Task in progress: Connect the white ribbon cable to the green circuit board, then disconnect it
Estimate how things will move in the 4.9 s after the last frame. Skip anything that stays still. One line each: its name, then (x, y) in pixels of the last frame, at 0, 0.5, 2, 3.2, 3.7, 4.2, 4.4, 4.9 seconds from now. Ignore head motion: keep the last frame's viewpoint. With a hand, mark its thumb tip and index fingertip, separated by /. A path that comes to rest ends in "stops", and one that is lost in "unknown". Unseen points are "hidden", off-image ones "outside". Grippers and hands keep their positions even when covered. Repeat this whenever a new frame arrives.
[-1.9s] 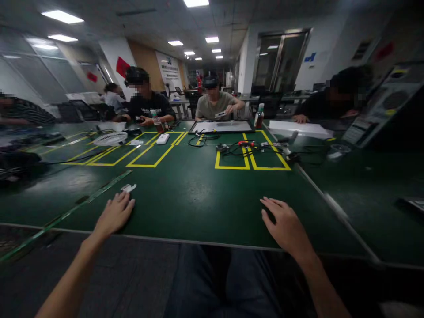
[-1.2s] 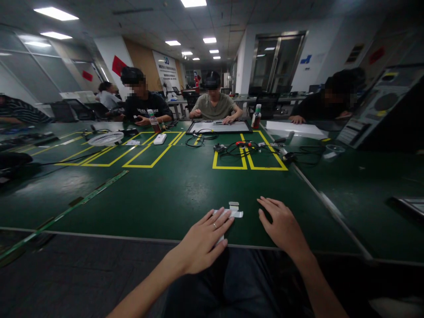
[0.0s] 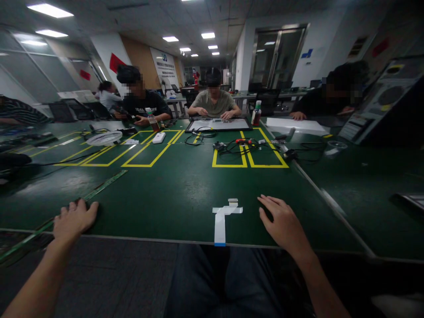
long green circuit board: (82, 201) (116, 194) (219, 194) stops
left hand: (101, 199)/(93, 201) (130, 198)/(125, 191) (224, 212)/(223, 193) (229, 217)/(232, 196) stops
right hand: (262, 209)/(257, 198) (263, 209)/(257, 201) (260, 213)/(252, 206) (236, 217)/(229, 203) stops

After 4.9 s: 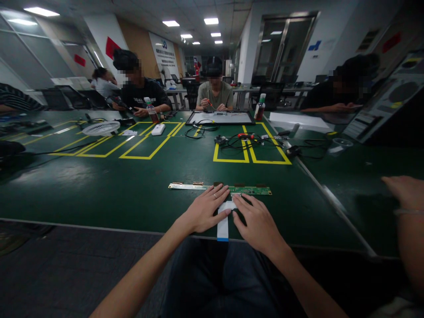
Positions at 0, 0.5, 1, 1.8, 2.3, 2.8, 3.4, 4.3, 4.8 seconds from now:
white ribbon cable: (225, 212) (225, 212) (225, 212) (226, 211) (226, 211) (196, 196) (107, 191) (106, 191) (110, 190)
long green circuit board: (220, 188) (220, 188) (220, 189) (219, 188) (219, 188) (185, 182) (86, 192) stops
left hand: (230, 213)/(233, 191) (230, 213)/(233, 191) (229, 210)/(232, 191) (226, 212)/(237, 205) (226, 211)/(237, 204) (197, 197)/(204, 189) (108, 190)/(111, 185) (106, 190)/(105, 183) (109, 190)/(105, 185)
right hand: (237, 212)/(231, 197) (236, 212)/(231, 196) (237, 212)/(232, 196) (237, 210)/(234, 193) (270, 205)/(269, 194) stops

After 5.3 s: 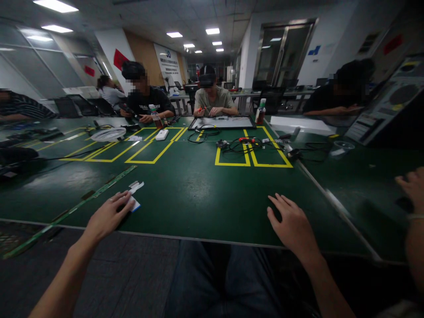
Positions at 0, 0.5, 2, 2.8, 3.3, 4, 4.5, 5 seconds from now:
white ribbon cable: (129, 195) (203, 206) (224, 211) stops
long green circuit board: (92, 196) (92, 196) (92, 196) (135, 184) (201, 182) (220, 189) stops
left hand: (132, 201)/(134, 198) (203, 224)/(209, 200) (133, 186)/(123, 179) (150, 184)/(145, 178) (209, 192)/(209, 181) (228, 201)/(227, 187) (230, 203)/(229, 187) (232, 205)/(232, 192)
right hand: (270, 208)/(269, 197) (270, 208)/(269, 197) (270, 208)/(269, 197) (270, 208)/(269, 197) (270, 208)/(269, 197) (269, 208)/(269, 197) (241, 212)/(235, 198) (240, 212)/(235, 200)

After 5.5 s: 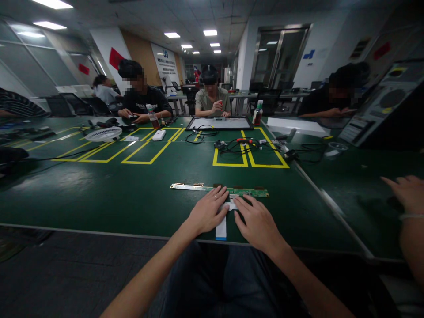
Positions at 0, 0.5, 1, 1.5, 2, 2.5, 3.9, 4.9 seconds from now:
white ribbon cable: (223, 213) (224, 212) (224, 212) (224, 213) (224, 212) (225, 212) (223, 210) (101, 199)
long green circuit board: (220, 190) (219, 190) (219, 190) (219, 190) (219, 190) (218, 190) (216, 189) (76, 201)
left hand: (229, 207)/(230, 192) (231, 214)/(231, 193) (230, 213)/(232, 193) (228, 215)/(236, 201) (228, 215)/(234, 205) (228, 215)/(235, 206) (229, 210)/(238, 204) (107, 195)/(106, 191)
right hand: (238, 212)/(232, 199) (236, 212)/(232, 198) (236, 212)/(231, 198) (237, 212)/(232, 197) (242, 210)/(235, 196) (265, 210)/(259, 200) stops

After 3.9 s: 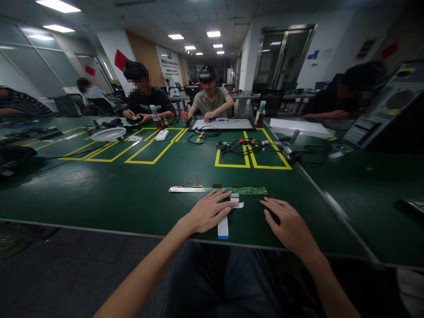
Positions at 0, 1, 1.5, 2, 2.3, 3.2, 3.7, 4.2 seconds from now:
white ribbon cable: (225, 211) (106, 197) (107, 197) (108, 197) (110, 197) (216, 209) (224, 214) (224, 215)
long green circuit board: (218, 190) (82, 199) stops
left hand: (231, 211)/(240, 205) (111, 194)/(110, 190) (106, 195)/(101, 191) (108, 195)/(104, 189) (112, 195)/(112, 196) (217, 231)/(226, 210) (226, 234)/(234, 211) (118, 194)/(98, 191)

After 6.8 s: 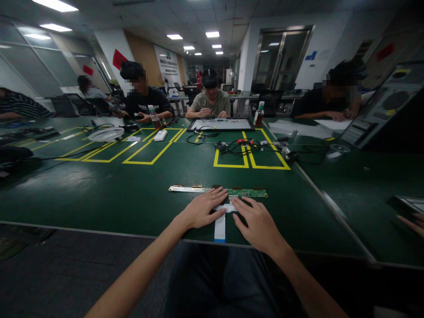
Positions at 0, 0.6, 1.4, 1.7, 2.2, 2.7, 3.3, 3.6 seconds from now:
white ribbon cable: (222, 215) (221, 214) (223, 214) (223, 214) (223, 215) (224, 214) (222, 212) (200, 201)
long green circuit board: (218, 191) (217, 191) (218, 191) (216, 191) (216, 191) (215, 191) (213, 191) (186, 187)
left hand: (226, 212)/(231, 194) (226, 214)/(231, 195) (225, 211)/(232, 195) (224, 212)/(231, 195) (224, 213)/(234, 205) (223, 214)/(234, 205) (222, 210)/(231, 203) (199, 201)/(205, 192)
right hand: (236, 215)/(231, 201) (237, 215)/(230, 200) (236, 213)/(230, 199) (234, 212)/(230, 198) (235, 210)/(231, 198) (262, 206)/(260, 193) (264, 208)/(269, 195) (264, 208)/(269, 195)

